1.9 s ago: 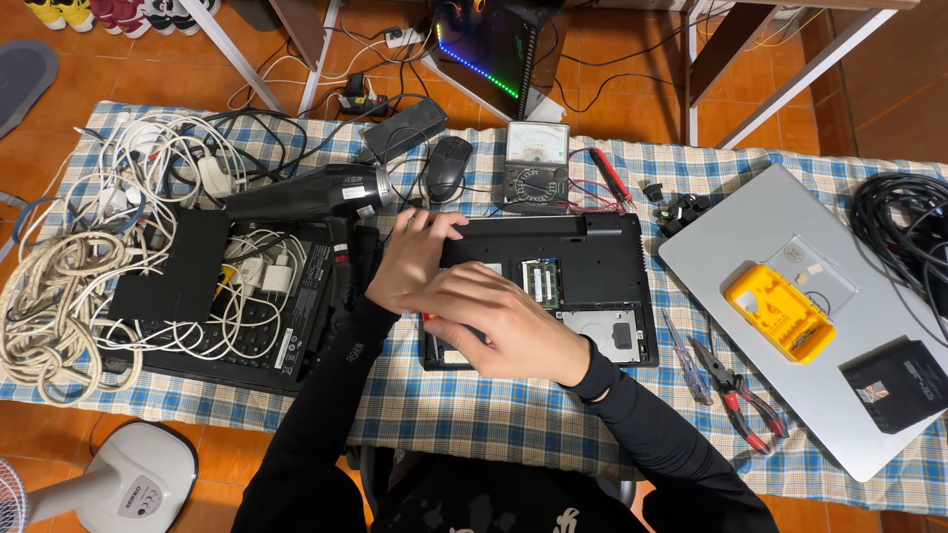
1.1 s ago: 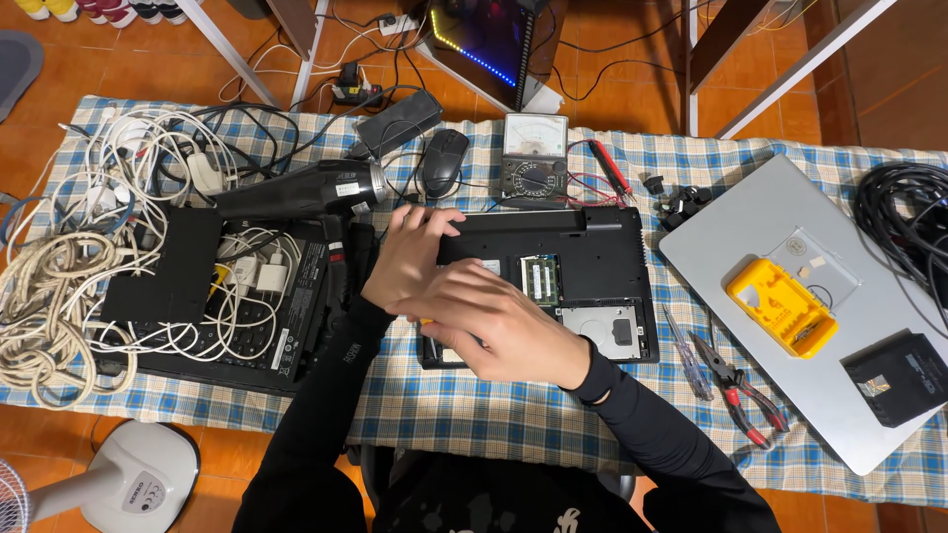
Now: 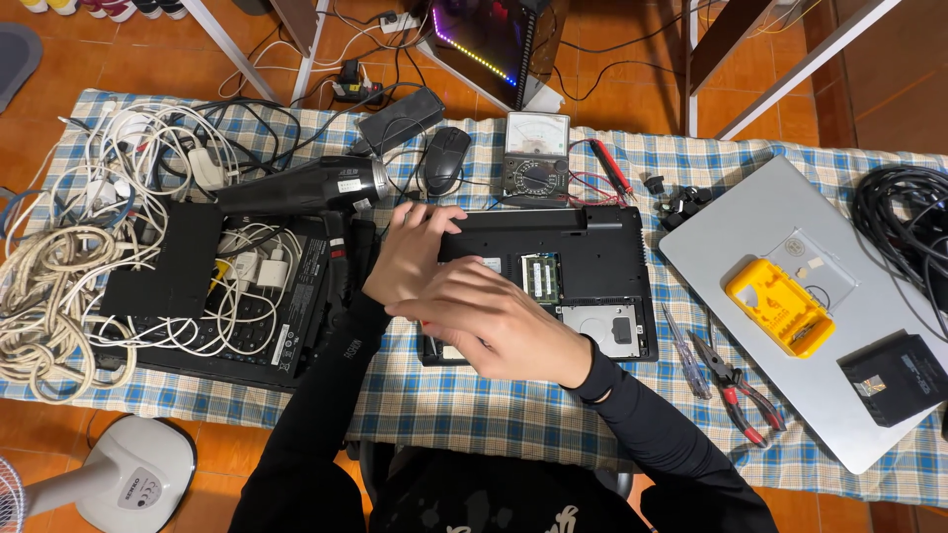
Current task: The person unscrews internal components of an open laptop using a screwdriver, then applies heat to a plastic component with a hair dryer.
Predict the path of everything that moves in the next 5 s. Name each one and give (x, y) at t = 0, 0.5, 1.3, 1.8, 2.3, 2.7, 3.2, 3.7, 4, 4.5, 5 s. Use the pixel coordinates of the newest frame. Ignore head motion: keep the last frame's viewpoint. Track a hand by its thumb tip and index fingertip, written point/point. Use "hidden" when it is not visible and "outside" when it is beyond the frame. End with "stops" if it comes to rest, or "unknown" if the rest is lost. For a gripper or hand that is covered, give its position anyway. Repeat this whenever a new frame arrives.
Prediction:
yellow and red handled screwdriver: (424, 324) (417, 331) (423, 329) (424, 323) (426, 318) (433, 319) (427, 341) (458, 318) (632, 262) (688, 330) (677, 328)
left hand: (477, 268)/(462, 216) (477, 262)/(462, 214) (477, 264)/(459, 215) (475, 262)/(460, 216) (470, 263)/(454, 206) (468, 262)/(447, 200) (469, 234)/(434, 189) (370, 258)/(352, 232) (468, 357)/(407, 300) (485, 365)/(428, 308) (483, 364)/(425, 309)
right hand: (428, 334)/(399, 314) (422, 347)/(398, 325) (425, 340)/(396, 324) (423, 339)/(398, 320) (423, 336)/(407, 317) (428, 339)/(412, 321) (425, 356)/(406, 334) (459, 316)/(455, 289) (665, 273)/(692, 275) (687, 339)/(700, 346) (673, 350)/(663, 332)

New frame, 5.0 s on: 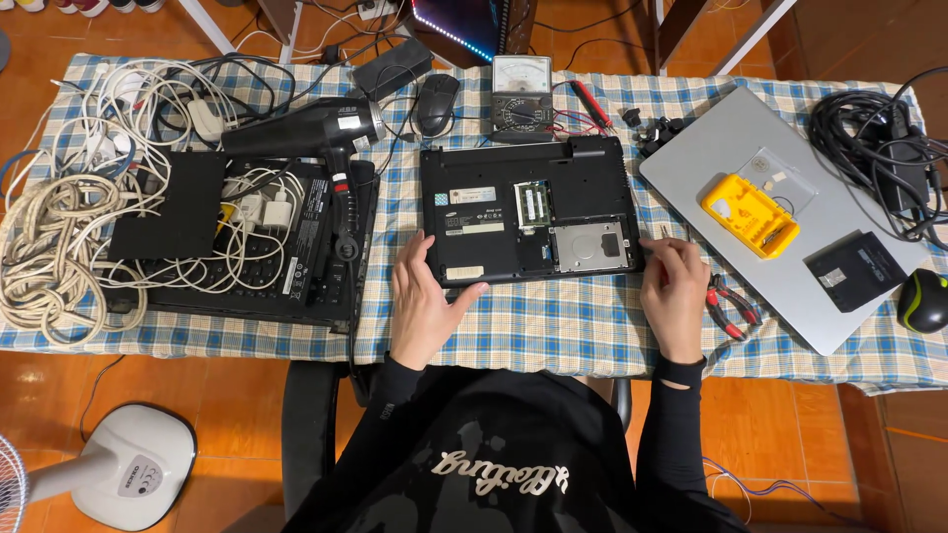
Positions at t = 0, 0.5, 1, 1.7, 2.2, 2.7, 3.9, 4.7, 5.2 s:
yellow and red handled screwdriver: (656, 237) (650, 236) hidden hidden hidden (643, 223) (634, 232) stops
black hair dryer: (311, 129) (311, 129) (311, 129) (311, 129) (311, 129) (311, 129) (311, 129) (314, 100) (571, 230)
left hand: (483, 287)/(427, 238) (474, 288)/(428, 253) outside outside (409, 447)/(422, 445) (441, 258)/(430, 234) (362, 199)/(313, 187) (368, 180)/(338, 197) (514, 343)/(485, 310)
right hand: (654, 259)/(644, 244) (653, 262)/(644, 241) (660, 258)/(651, 241) (656, 250)/(648, 234) (662, 250)/(651, 234) (660, 269)/(641, 255) (655, 277)/(637, 252) (624, 269)/(607, 252) (529, 264)/(524, 265)

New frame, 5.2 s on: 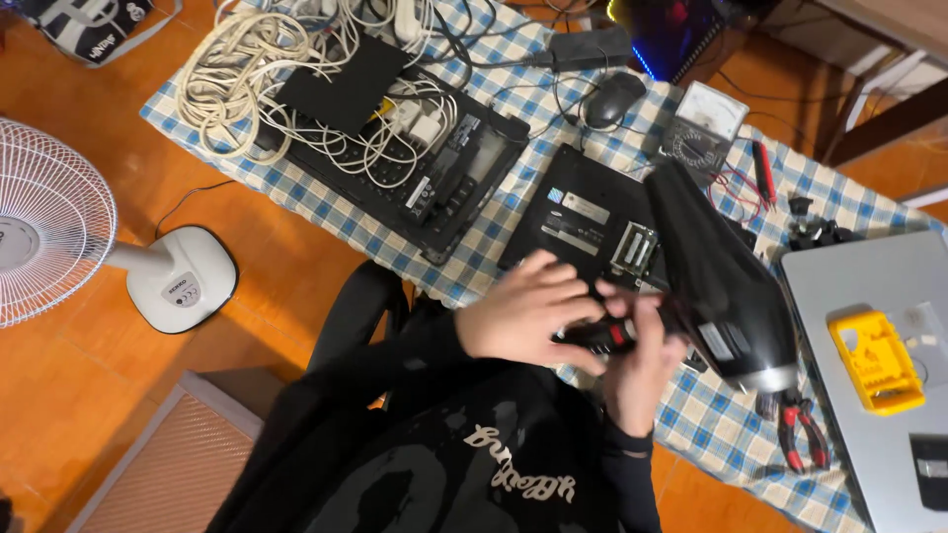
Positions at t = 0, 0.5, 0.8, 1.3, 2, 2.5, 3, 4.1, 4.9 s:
black hair dryer: (723, 289) (841, 382) (844, 382) (844, 386) (787, 375) (726, 355) (730, 344) (724, 343) (717, 341)
black plastic laptop cover panel: (347, 84) (375, 69) (370, 67) (370, 55) (524, 138) (546, 192) (547, 189) stops
left hand: (596, 362)/(583, 317) (387, 122)/(346, 58) (377, 124)/(352, 51) (368, 121)/(357, 29) (491, 155)/(535, 117) (539, 227)/(549, 190) (537, 223)/(546, 183) (524, 216)/(543, 181) (522, 215)/(539, 178)
right hand: (648, 298)/(641, 296) (743, 377)/(733, 377) (749, 379)/(740, 376) (748, 378)/(735, 377) (708, 369)/(697, 368) (667, 363)/(659, 358) (669, 360)/(662, 352) (666, 354)/(660, 349) (665, 352)/(658, 353)

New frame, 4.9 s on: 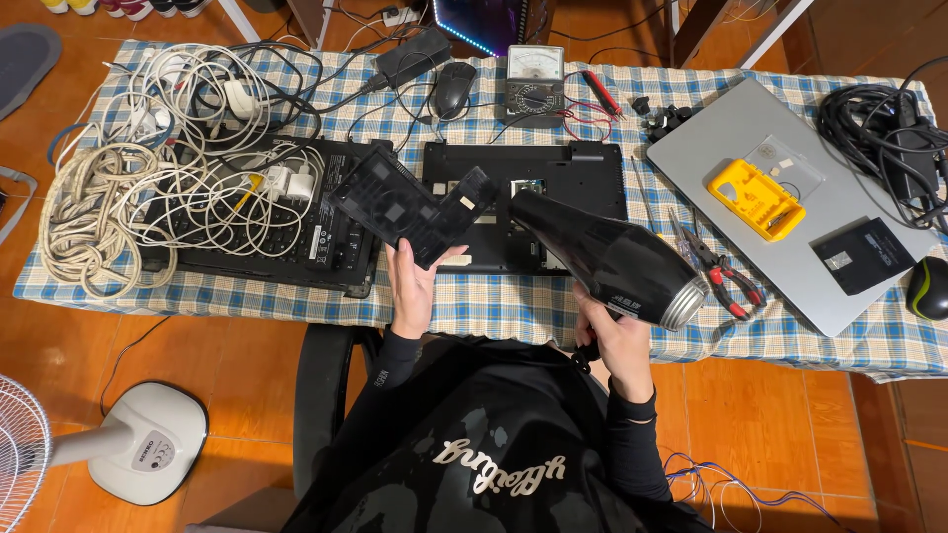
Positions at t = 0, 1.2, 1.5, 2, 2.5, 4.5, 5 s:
black hair dryer: (613, 262) (605, 262) (604, 261) (604, 263) (592, 267) stops

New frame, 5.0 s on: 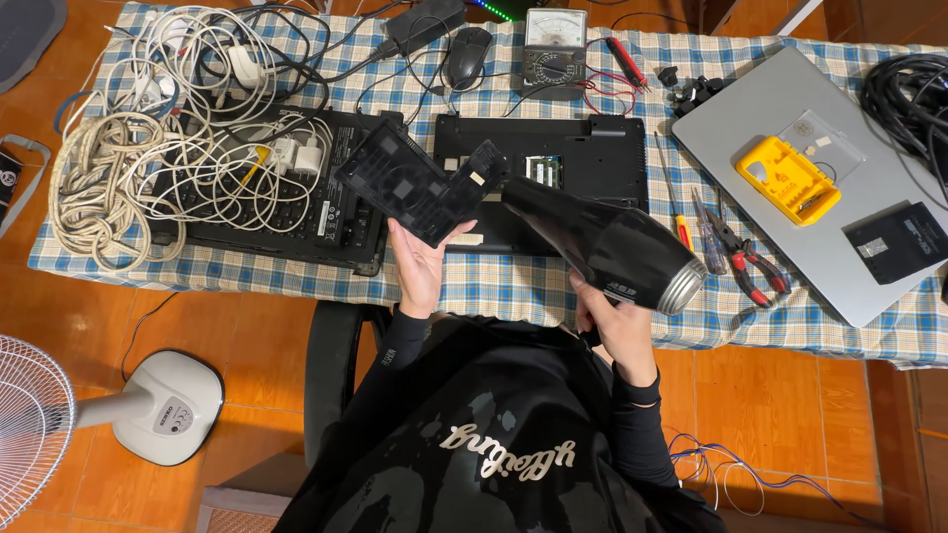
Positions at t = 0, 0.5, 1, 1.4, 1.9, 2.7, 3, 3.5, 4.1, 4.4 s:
left hand: (389, 221)/(416, 179) (389, 221)/(416, 180) (393, 222)/(440, 191) (395, 222)/(438, 190) (404, 225)/(454, 198) (405, 225)/(460, 204) stops

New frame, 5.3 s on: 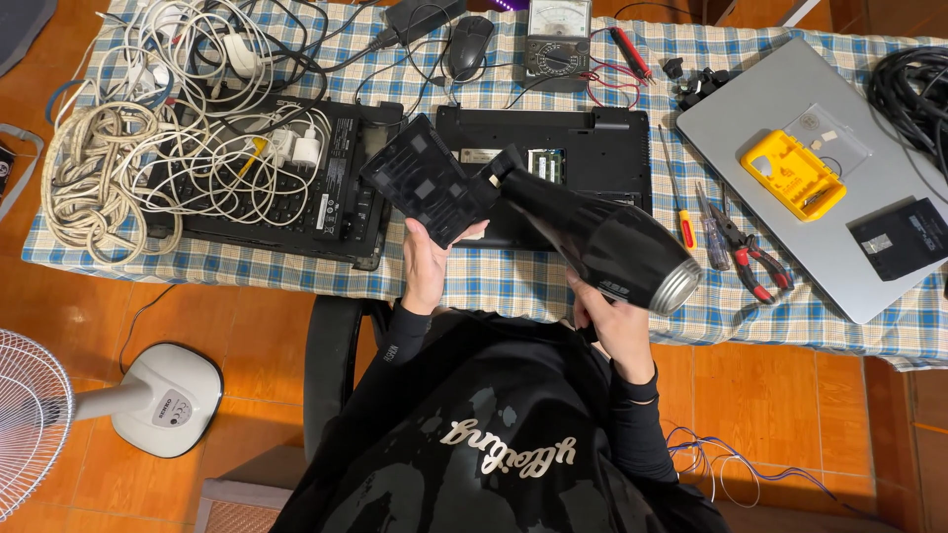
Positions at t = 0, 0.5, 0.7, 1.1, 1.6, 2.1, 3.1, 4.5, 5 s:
black hair dryer: (607, 241) (599, 243) (594, 243) (587, 246) (588, 247) (564, 251) (564, 231) (548, 251) (542, 250)
black plastic laptop cover panel: (434, 181) (431, 179) (425, 176) (421, 175) (410, 167) (420, 153) (418, 169) (436, 166) (435, 165)
left hand: (408, 219)/(466, 200) (408, 218)/(464, 197) (403, 217)/(460, 193) (404, 218)/(455, 191) (397, 209)/(439, 177) (410, 199)/(448, 177) (401, 209)/(441, 177) (414, 215)/(459, 189) (414, 214)/(463, 193)
right hand: (573, 281)/(567, 281) (569, 284)/(563, 284) (567, 289)/(559, 283) (564, 291)/(553, 280) (563, 293)/(555, 284) (542, 296)/(534, 288) (542, 279)/(534, 265) (523, 297)/(515, 287) (520, 293)/(510, 280)

